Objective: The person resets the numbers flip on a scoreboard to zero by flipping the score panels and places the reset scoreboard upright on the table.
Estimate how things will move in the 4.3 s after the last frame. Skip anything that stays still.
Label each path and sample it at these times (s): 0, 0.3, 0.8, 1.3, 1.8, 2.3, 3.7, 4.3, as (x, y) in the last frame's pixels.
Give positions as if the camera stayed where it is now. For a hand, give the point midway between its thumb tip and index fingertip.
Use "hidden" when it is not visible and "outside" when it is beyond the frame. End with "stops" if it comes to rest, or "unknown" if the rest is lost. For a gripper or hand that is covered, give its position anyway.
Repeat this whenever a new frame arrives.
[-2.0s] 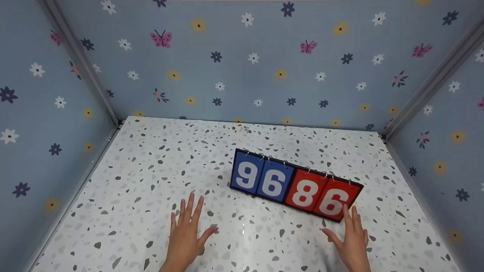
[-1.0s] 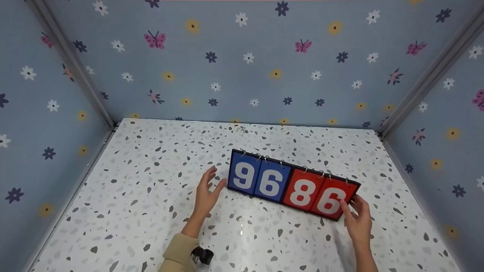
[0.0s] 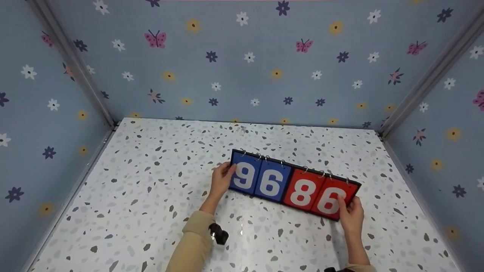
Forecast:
flip scoreboard with blue and red number cards: (291, 185) (290, 186) (280, 188) (267, 194) (256, 199) stops
left hand: (231, 161) (228, 163) (219, 171) (203, 180) (191, 189) stops
right hand: (336, 191) (334, 190) (327, 190) (315, 191) (305, 192) (303, 192) (304, 198) (306, 198)

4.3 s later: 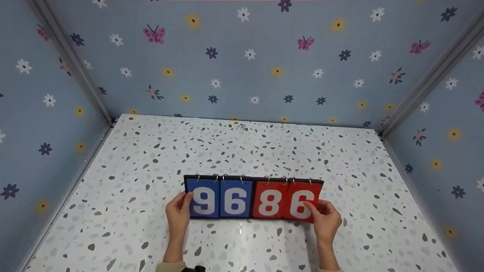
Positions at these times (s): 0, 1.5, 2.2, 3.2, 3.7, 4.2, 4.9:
right hand: (305, 198) (321, 186) (314, 158) (313, 160) (323, 184) (309, 195) (306, 197)

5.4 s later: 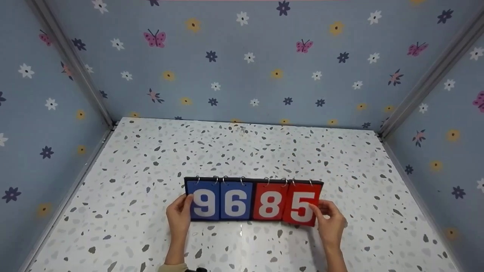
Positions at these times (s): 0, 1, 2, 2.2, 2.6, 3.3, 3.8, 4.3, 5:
right hand: (308, 200) (320, 197) (314, 158) (314, 157) (313, 160) (318, 188) (306, 197) stops

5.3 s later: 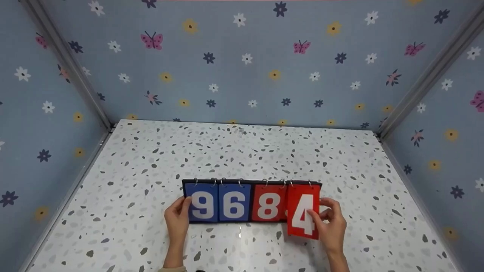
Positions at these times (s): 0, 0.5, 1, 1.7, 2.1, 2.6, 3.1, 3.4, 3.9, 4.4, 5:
right hand: (311, 199) (316, 201) (317, 192) (310, 160) (307, 159) (315, 166) (318, 189) (309, 196) (302, 198) (304, 200) (307, 203)

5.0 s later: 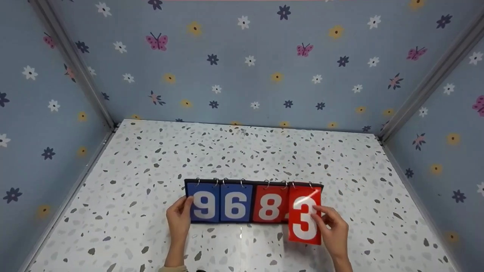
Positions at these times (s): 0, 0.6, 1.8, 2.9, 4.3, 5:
right hand: (308, 204) (318, 198) (313, 161) (318, 170) (305, 200) (312, 200)

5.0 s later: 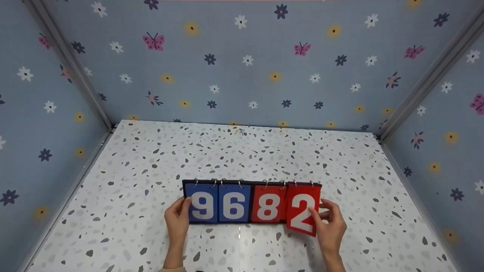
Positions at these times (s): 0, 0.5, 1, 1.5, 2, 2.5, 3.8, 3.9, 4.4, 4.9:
right hand: (310, 200) (314, 203) (320, 193) (321, 171) (313, 155) (316, 164) (307, 200) (305, 200) (308, 202) (320, 203)

